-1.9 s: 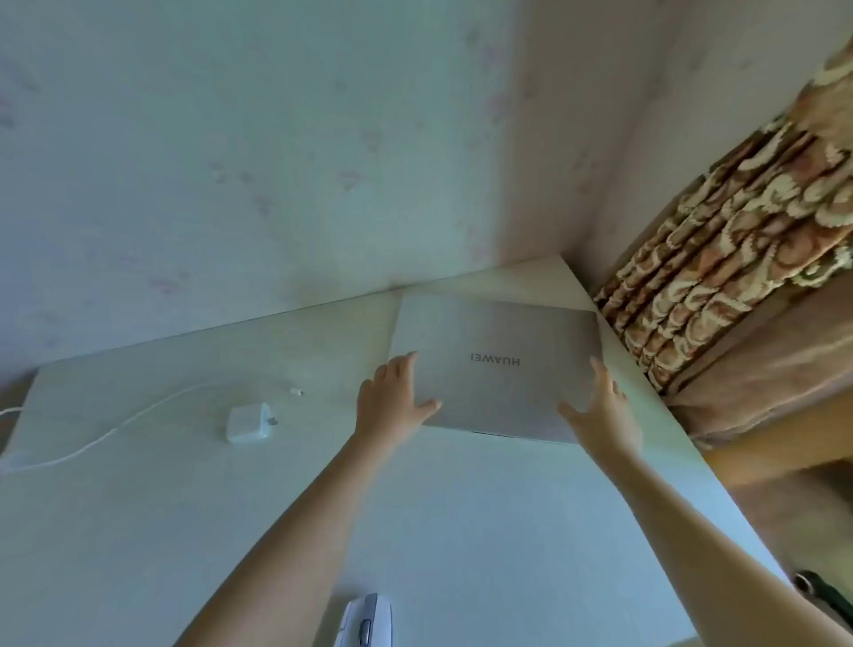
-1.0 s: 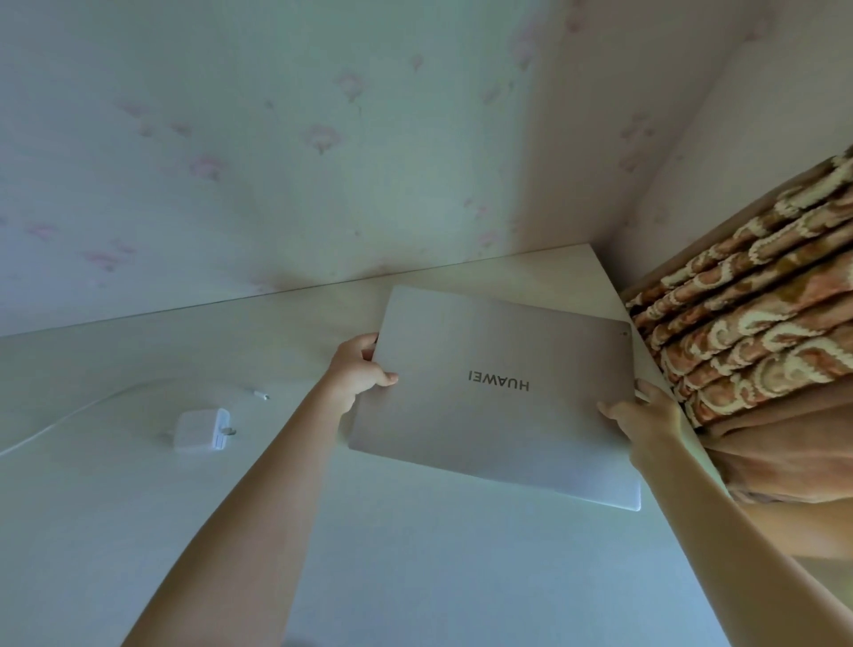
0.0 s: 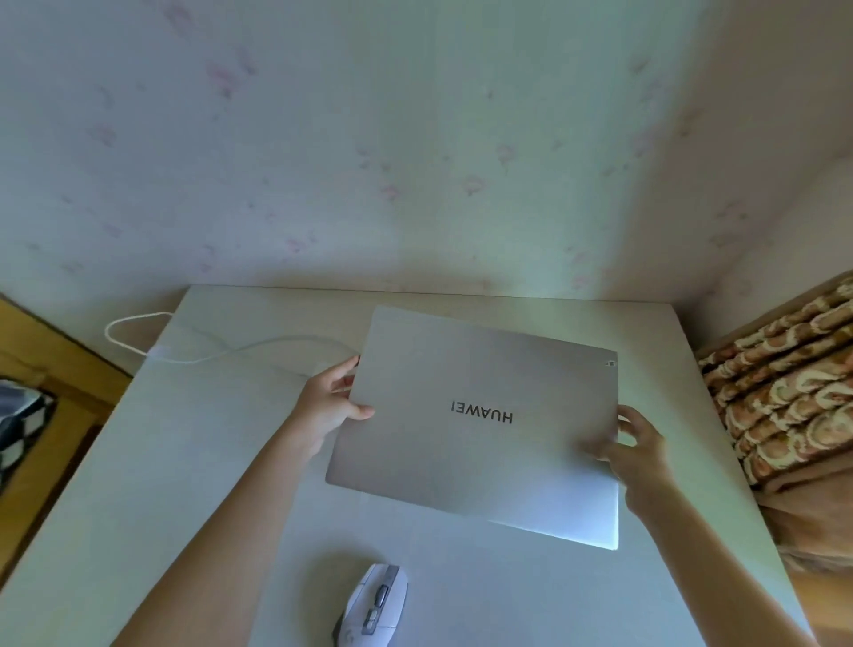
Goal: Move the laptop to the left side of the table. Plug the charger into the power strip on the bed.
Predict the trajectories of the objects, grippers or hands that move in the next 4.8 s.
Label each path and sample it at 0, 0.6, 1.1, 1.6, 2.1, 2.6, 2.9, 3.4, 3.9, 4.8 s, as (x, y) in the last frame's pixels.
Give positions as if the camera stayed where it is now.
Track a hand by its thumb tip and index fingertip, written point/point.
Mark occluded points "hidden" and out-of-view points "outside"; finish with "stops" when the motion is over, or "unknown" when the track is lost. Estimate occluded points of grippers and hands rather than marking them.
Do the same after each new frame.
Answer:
silver Huawei laptop: (481, 416) (314, 472) (203, 524) (205, 524) (211, 522) (213, 522) (244, 515) stops
white charger with cable: (330, 379) (330, 379) (330, 379) (330, 379) (330, 379) (330, 379) (330, 379) (330, 379) (306, 355) outside
left hand: (370, 423)/(361, 365) (171, 508)/(165, 441) (55, 539)/(63, 486) (68, 534)/(78, 487) (69, 527)/(76, 485) (134, 497)/(96, 440) (250, 427)/(244, 367) (313, 340)/(339, 321) (294, 337)/(299, 336) outside
right hand: (594, 455)/(601, 414) (428, 488)/(433, 444) (293, 543)/(309, 499) (278, 545)/(292, 503) (281, 535)/(311, 492) (288, 521)/(321, 481) (312, 442)/(328, 413) (314, 385)/(342, 354) (284, 367)/(308, 338) outside

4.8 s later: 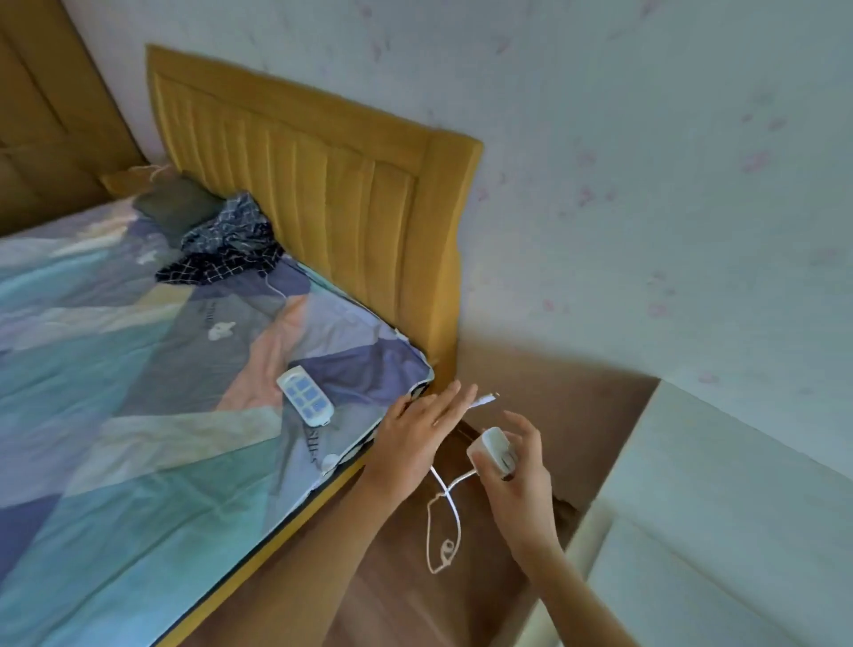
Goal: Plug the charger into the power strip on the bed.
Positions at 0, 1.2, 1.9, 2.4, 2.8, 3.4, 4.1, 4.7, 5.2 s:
white charger with cable: (492, 451) (324, 410) (324, 399) (320, 396) (312, 406) (303, 413) (306, 412) (291, 412) (267, 390)
left hand: (428, 424)/(466, 385) (291, 430)/(307, 405) (287, 435)/(311, 399) (294, 427)/(315, 396) (293, 430)/(313, 396) (293, 433)/(312, 396) (294, 434)/(309, 399) (282, 410)/(302, 383) (325, 401)/(344, 394)
right hand: (476, 451)/(501, 417) (334, 431)/(318, 402) (327, 409)/(324, 393) (330, 399)/(319, 391) (311, 408)/(312, 397) (308, 407)/(309, 412) (307, 410)/(315, 411) (295, 397)/(313, 399) (351, 431)/(370, 408)

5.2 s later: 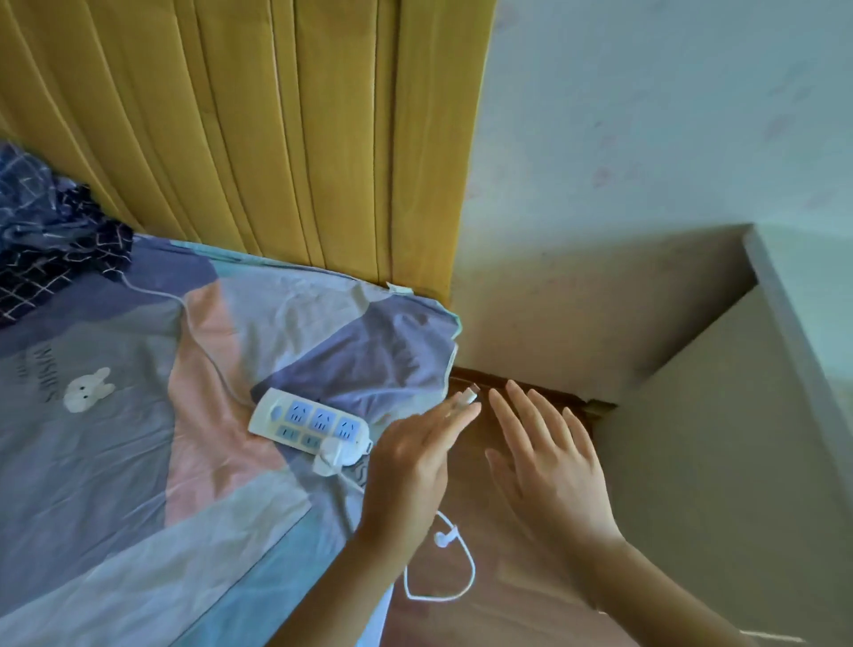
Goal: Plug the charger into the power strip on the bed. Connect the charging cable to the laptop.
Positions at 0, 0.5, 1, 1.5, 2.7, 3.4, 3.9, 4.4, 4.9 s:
white charger with cable: (328, 458) (547, 507) (610, 498) (623, 476) (672, 465) (665, 460) outside stops
left hand: (441, 423)/(475, 397) outside outside outside outside (841, 395)/outside outside outside outside
right hand: (497, 450)/(500, 399) outside outside outside outside outside outside outside outside

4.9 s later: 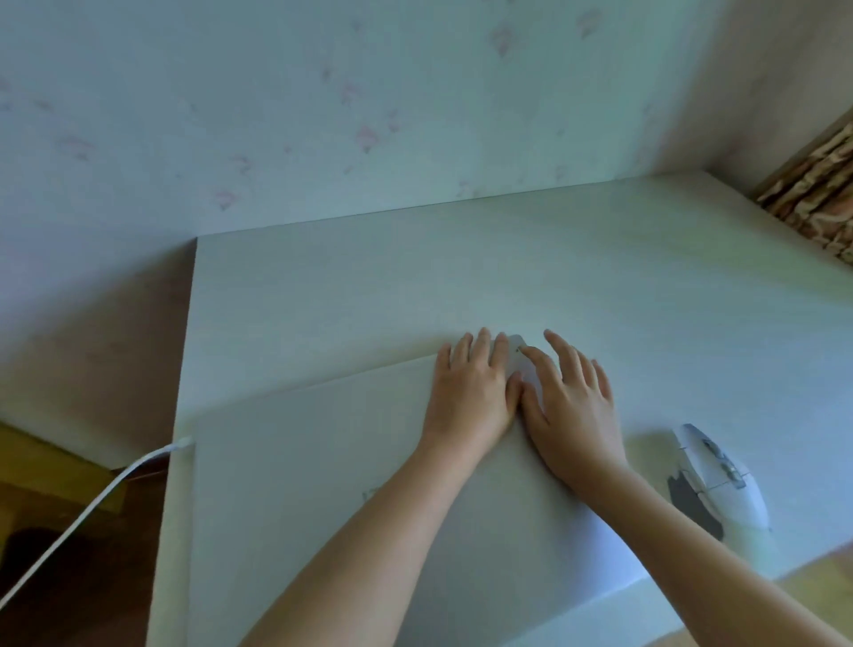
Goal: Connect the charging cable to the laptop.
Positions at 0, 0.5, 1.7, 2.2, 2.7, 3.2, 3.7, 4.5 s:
silver Huawei laptop: (373, 500) (373, 500) (373, 500) (458, 504) (460, 489) (457, 489) (452, 491) (404, 492)
small USB receiver: (577, 371) (577, 369) (560, 364) (557, 370) (559, 357) (556, 356) (549, 365) hidden
left hand: (512, 372)/(493, 345) (532, 357)/(512, 332) (521, 352)/(516, 331) (534, 338)/(513, 331) (530, 326)/(510, 312) (530, 332)/(503, 312) (529, 333)/(498, 310) (535, 379)/(523, 343)
right hand: (528, 379)/(531, 353) (589, 375)/(567, 356) (563, 369)/(550, 352) (555, 371)/(553, 351) (559, 361)/(562, 350) (558, 359)/(563, 337) (554, 366)/(547, 339) (571, 405)/(546, 372)

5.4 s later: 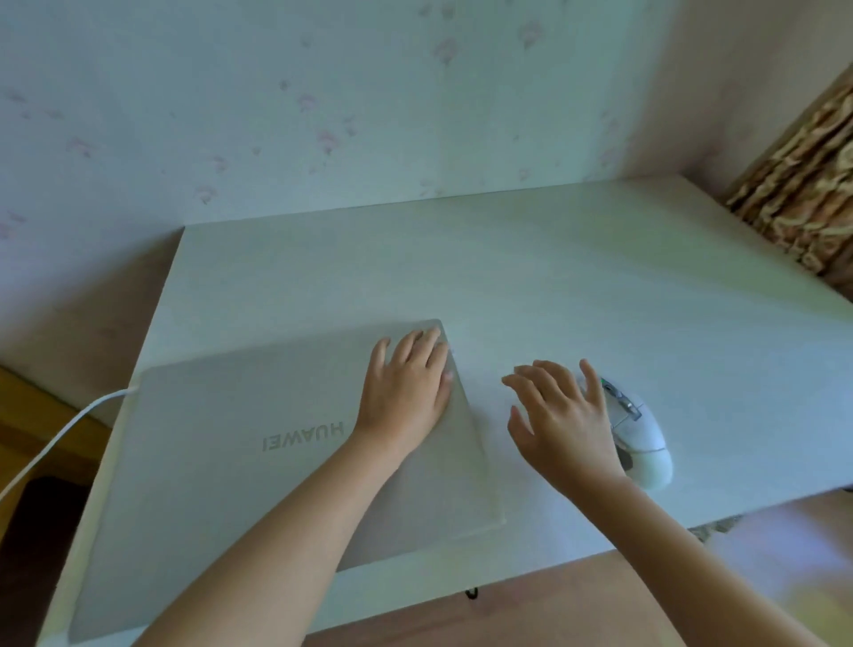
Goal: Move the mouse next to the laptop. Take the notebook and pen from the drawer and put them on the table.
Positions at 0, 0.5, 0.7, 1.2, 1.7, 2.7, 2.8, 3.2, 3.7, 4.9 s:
white wireless mouse: (636, 434) (612, 413) (594, 411) (614, 354) (624, 327) (526, 366) (522, 370) (522, 374) (535, 394) (535, 394)
left hand: (441, 371)/(436, 353) (500, 448)/(488, 423) (502, 389)/(497, 347) (616, 313)/(571, 262) (600, 289)/(577, 263) (455, 401)/(431, 365) (454, 407)/(429, 389) (450, 393)/(435, 356) (525, 326)/(497, 261) unknown
right hand: (522, 411)/(515, 384) (594, 424)/(587, 385) (572, 386)/(578, 357) (616, 314)/(567, 298) (619, 281)/(571, 278) (519, 419)/(515, 374) (518, 429)/(517, 384) (504, 415)/(517, 381) (605, 339)/(608, 269) unknown

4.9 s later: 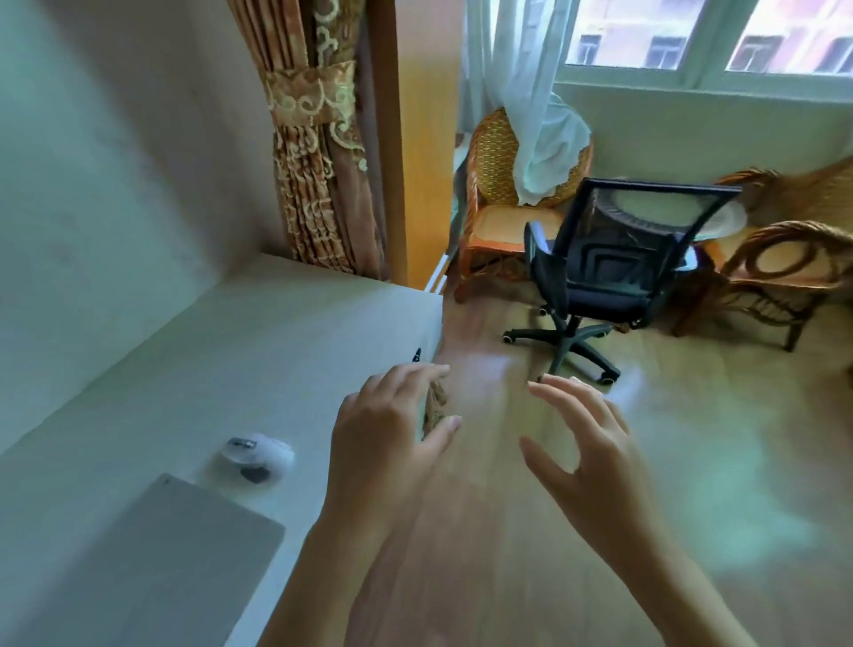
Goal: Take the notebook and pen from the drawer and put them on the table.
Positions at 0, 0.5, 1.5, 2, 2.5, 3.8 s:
left hand: (457, 424)/(440, 373) (846, 442)/(832, 386) outside outside outside outside
right hand: (524, 438)/(530, 386) outside outside outside outside outside

